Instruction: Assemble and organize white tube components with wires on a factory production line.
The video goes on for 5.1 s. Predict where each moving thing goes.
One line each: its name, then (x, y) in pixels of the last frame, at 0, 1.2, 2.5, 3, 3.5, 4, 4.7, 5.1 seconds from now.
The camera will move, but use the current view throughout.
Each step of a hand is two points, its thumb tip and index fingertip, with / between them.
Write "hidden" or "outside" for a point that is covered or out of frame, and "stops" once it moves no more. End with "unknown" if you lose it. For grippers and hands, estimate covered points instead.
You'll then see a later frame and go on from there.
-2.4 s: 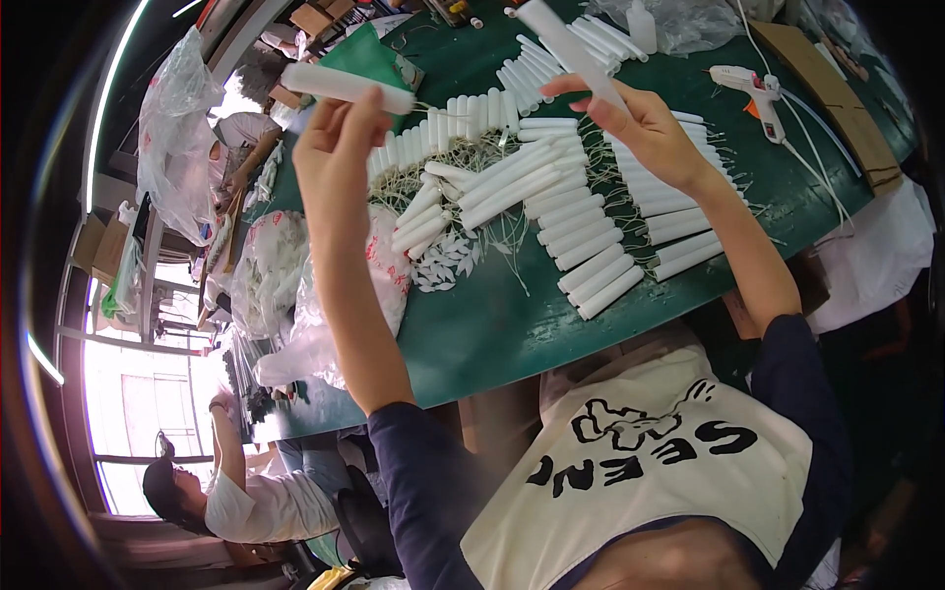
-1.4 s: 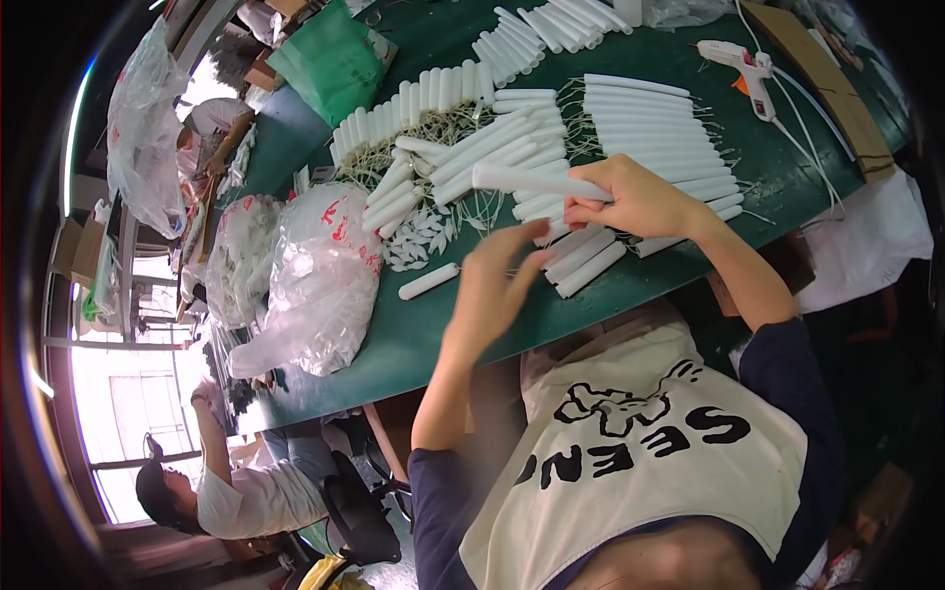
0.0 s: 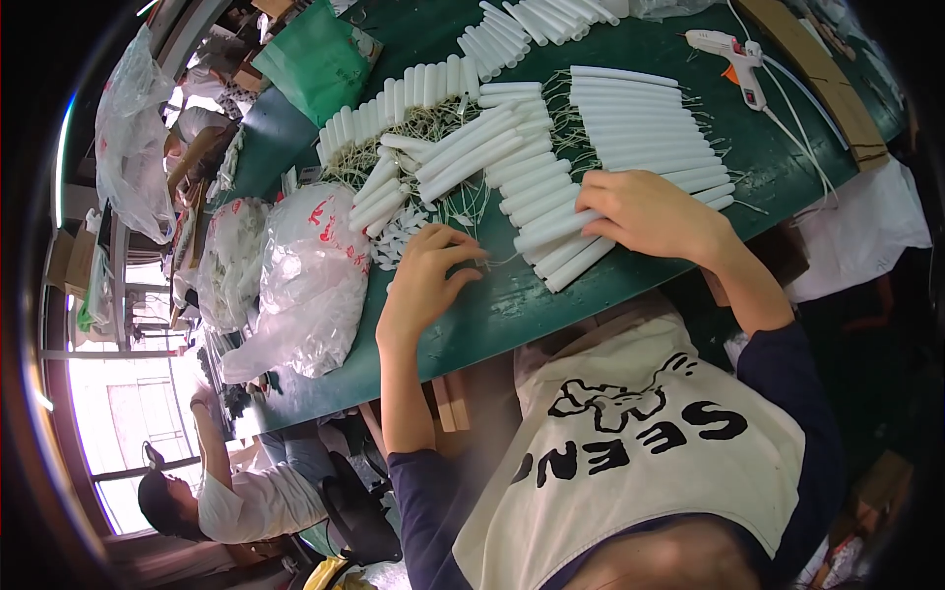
short white tube with wire: hidden (438, 271) hidden (436, 269) (441, 267) (381, 190) (376, 178) (376, 178)
long white tube: (563, 227) (527, 231) (515, 229) (505, 230) (498, 222) (450, 139) (445, 149) (452, 144)
left hand: (476, 272)/(483, 248) (475, 261)/(467, 248) (464, 255)/(461, 244) (452, 262)/(439, 234) (440, 272)/(435, 255) (374, 196)/(371, 183) (354, 132)/(345, 135) (363, 123)/(342, 132)
right hand: (591, 227)/(587, 209) (547, 229)/(539, 216) (533, 233)/(523, 219) (516, 234)/(507, 219) (511, 225)/(497, 211) (462, 142)/(449, 130) (457, 143)/(434, 138) (490, 145)/(487, 140)

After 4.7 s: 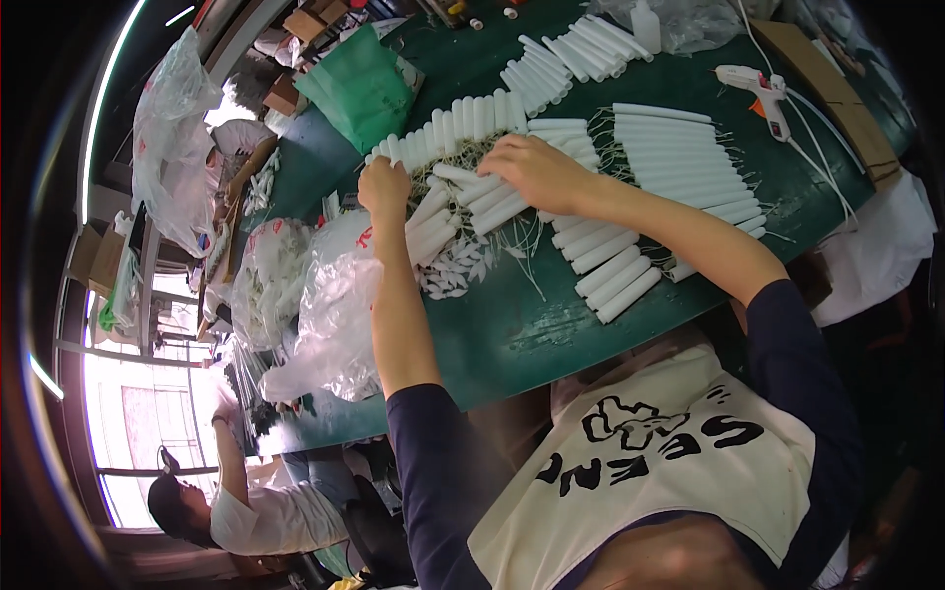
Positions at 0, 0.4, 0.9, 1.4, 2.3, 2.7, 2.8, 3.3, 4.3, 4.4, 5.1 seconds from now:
short white tube with wire: hidden (387, 147) (304, 88) (409, 126) (453, 319) (447, 313) (446, 315) (448, 316) stops
long white tube: hidden hidden hidden hidden hidden (581, 56) (581, 56) (589, 42) (683, 194) (681, 197) (639, 233)
left hand: (399, 160)/(390, 163) (406, 152)/(385, 160) (340, 92)/(336, 116) (443, 125)/(445, 110) (545, 275)/(541, 255) (519, 253)/(530, 249) (515, 251)/(529, 252) (528, 260)/(536, 255) (563, 321)/(564, 309) (565, 314)/(564, 307) (541, 252)/(534, 245)
right hand: (506, 176)/(484, 171) (541, 180)/(538, 175) (533, 158)/(518, 108) (546, 139)/(539, 121) (549, 250)/(544, 228) (586, 75)/(589, 61) (591, 80)/(592, 64) (595, 52)/(600, 42) (664, 207)/(657, 186) (663, 216)/(654, 193) (631, 252)/(617, 225)

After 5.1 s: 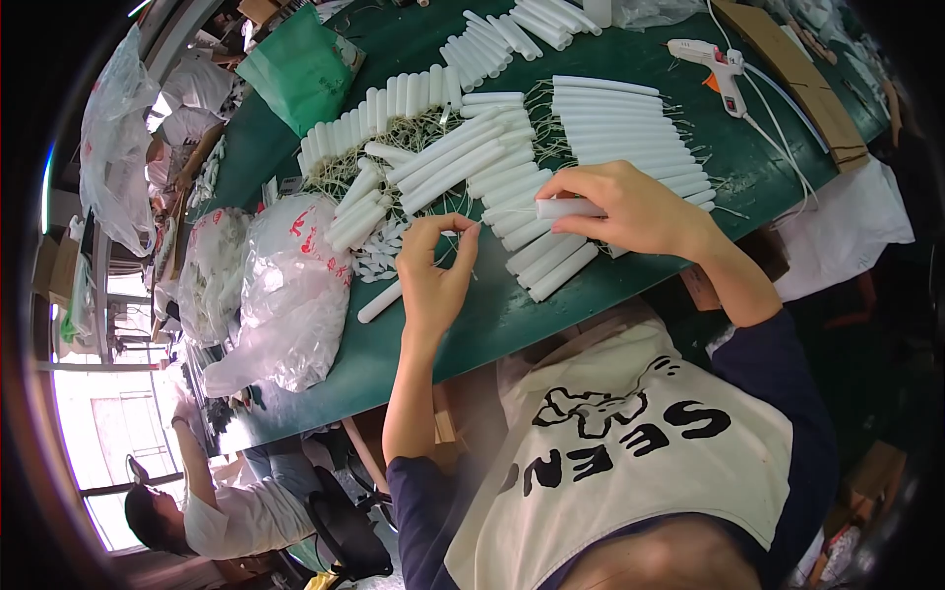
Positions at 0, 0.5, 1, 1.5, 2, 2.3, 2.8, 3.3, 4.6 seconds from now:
short white tube with wire: (382, 301) (363, 315) hidden hidden hidden (408, 290) hidden hidden (427, 291)
long white tube: (573, 208) (561, 223) (535, 228) (517, 233) (517, 235) (518, 230) (521, 236) (516, 235) (513, 233)
left hand: (470, 231)/(462, 223) (448, 278)/(445, 250) (428, 267)/(431, 257) (437, 277)/(432, 265) (435, 274)/(431, 262) (431, 273)/(430, 263) (439, 271)/(436, 265) (434, 267)/(431, 262) (425, 300)/(416, 281)
right hand: (564, 228)/(548, 200) (521, 251)/(512, 234) (505, 255)/(489, 243) (483, 263)/(469, 248) (483, 263)/(474, 249) (487, 257)/(474, 242) (485, 262)/(478, 241) (482, 262)/(472, 242) (487, 260)/(465, 246)

